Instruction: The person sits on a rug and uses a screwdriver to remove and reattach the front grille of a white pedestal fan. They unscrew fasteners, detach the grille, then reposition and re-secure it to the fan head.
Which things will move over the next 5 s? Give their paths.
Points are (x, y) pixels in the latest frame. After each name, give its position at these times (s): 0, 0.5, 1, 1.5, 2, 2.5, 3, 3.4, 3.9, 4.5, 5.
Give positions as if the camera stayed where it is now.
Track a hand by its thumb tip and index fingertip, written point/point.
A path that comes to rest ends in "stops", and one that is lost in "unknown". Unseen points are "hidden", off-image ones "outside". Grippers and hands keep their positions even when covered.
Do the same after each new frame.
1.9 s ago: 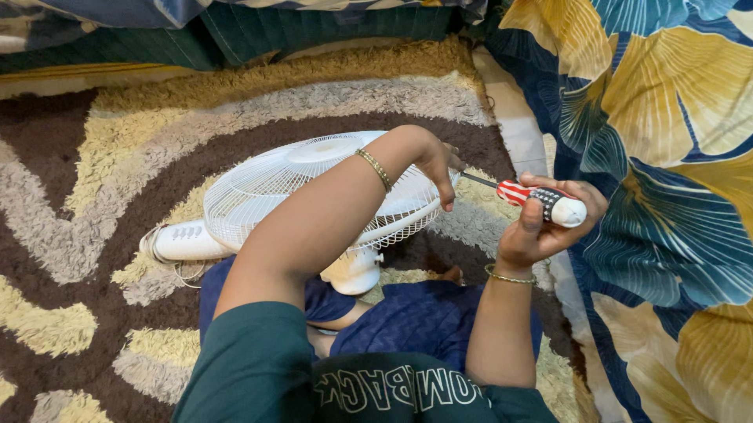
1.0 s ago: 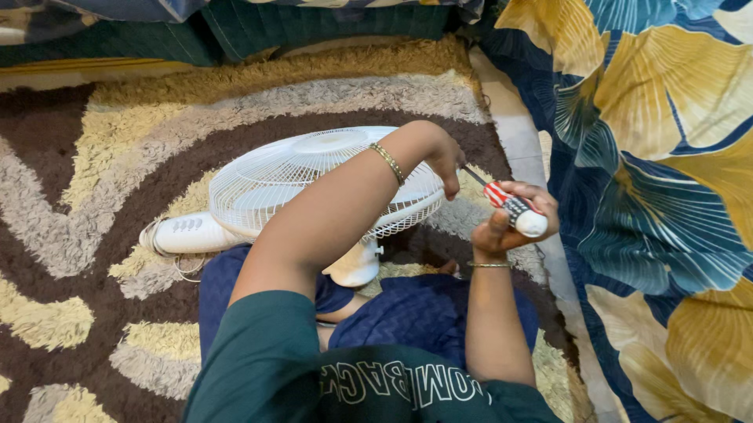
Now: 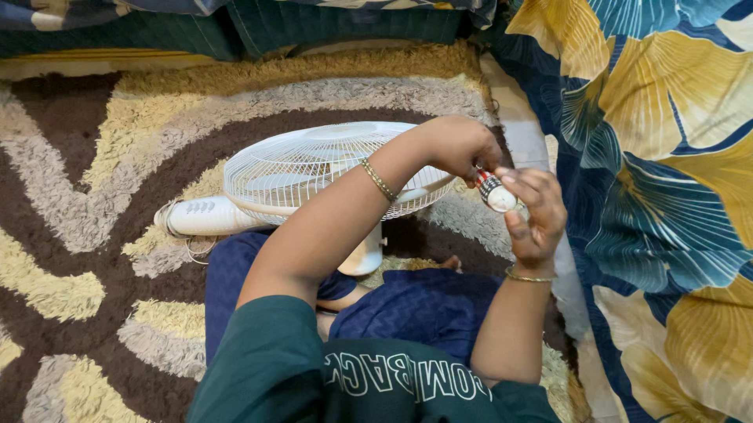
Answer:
white pedestal fan: (332, 180) (336, 181) (335, 184) (333, 183) (334, 184) (336, 182) (342, 182) (355, 176) (359, 177) (351, 187) (356, 200)
screwdriver with stars-and-stripes handle: (492, 190) (490, 201) (491, 201) (491, 195) (490, 185) (491, 200) (490, 195) (492, 193) (531, 186) hidden hidden
left hand: (470, 190)/(494, 176) (468, 190)/(493, 179) (469, 206)/(490, 190) (473, 202)/(492, 190) (475, 208)/(493, 191) (473, 204)/(498, 191) (470, 200)/(493, 186) (448, 171)/(452, 129) (414, 170)/(393, 137) (417, 251)/(398, 184) (418, 292)/(401, 218)
right hand: (503, 214)/(512, 179) (484, 219)/(496, 197) (472, 227)/(509, 189) (451, 199)/(505, 192) (485, 216)/(514, 182) (457, 194)/(509, 200) (472, 192)/(477, 194) (470, 194)/(479, 197) (512, 174)/(538, 187) (463, 170)/(469, 160) (499, 161)/(455, 159)

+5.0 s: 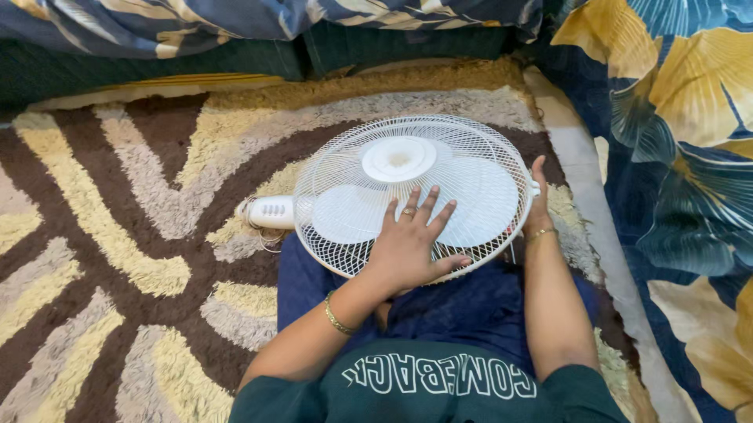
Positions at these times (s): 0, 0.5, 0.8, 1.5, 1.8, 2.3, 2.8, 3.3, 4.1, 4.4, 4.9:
white pedestal fan: (406, 192) (405, 193) (401, 192) (401, 185) (424, 167) (430, 166) (433, 167) (437, 170) (426, 176) (434, 173) (445, 175)
left hand: (468, 264)/(451, 200) (441, 237)/(423, 196) (352, 190)/(327, 172) (294, 194)/(298, 187) (318, 184)/(314, 164) (325, 183)/(323, 163) (321, 195)/(345, 183) (334, 199)/(342, 175) (291, 203)/(287, 201) (273, 165)/(271, 160) (282, 154)/(284, 150)
right hand: (538, 157)/(495, 158) (533, 170)/(509, 166) (527, 168)/(499, 165) (534, 172)/(510, 163) (551, 164)/(527, 151) (555, 156)/(530, 144) (552, 173)/(560, 145) (417, 167)/(431, 125) (400, 169)/(422, 137) (415, 179)/(430, 140) (432, 185)/(446, 147)

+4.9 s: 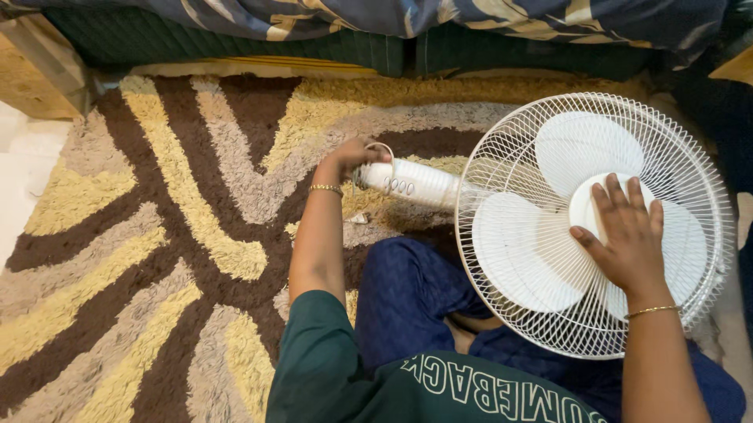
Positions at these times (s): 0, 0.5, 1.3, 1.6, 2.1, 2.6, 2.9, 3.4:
white pedestal fan: (592, 221) (590, 219) (612, 204) (610, 196) (564, 192) (551, 195) (539, 191) (540, 199)
left hand: (385, 160)/(385, 155) (373, 207)/(387, 201) (350, 185)/(360, 180) (429, 193)/(424, 179) (428, 178)/(445, 171) (439, 198)/(428, 185) (431, 204)/(422, 190) (426, 215)/(418, 196)
right hand: (574, 230)/(597, 188) (606, 200)/(619, 166) (656, 168)/(664, 147) (653, 165)/(672, 150) (586, 166)/(618, 142) (540, 181)/(579, 153) (630, 183)/(695, 169) (661, 199)/(717, 201)

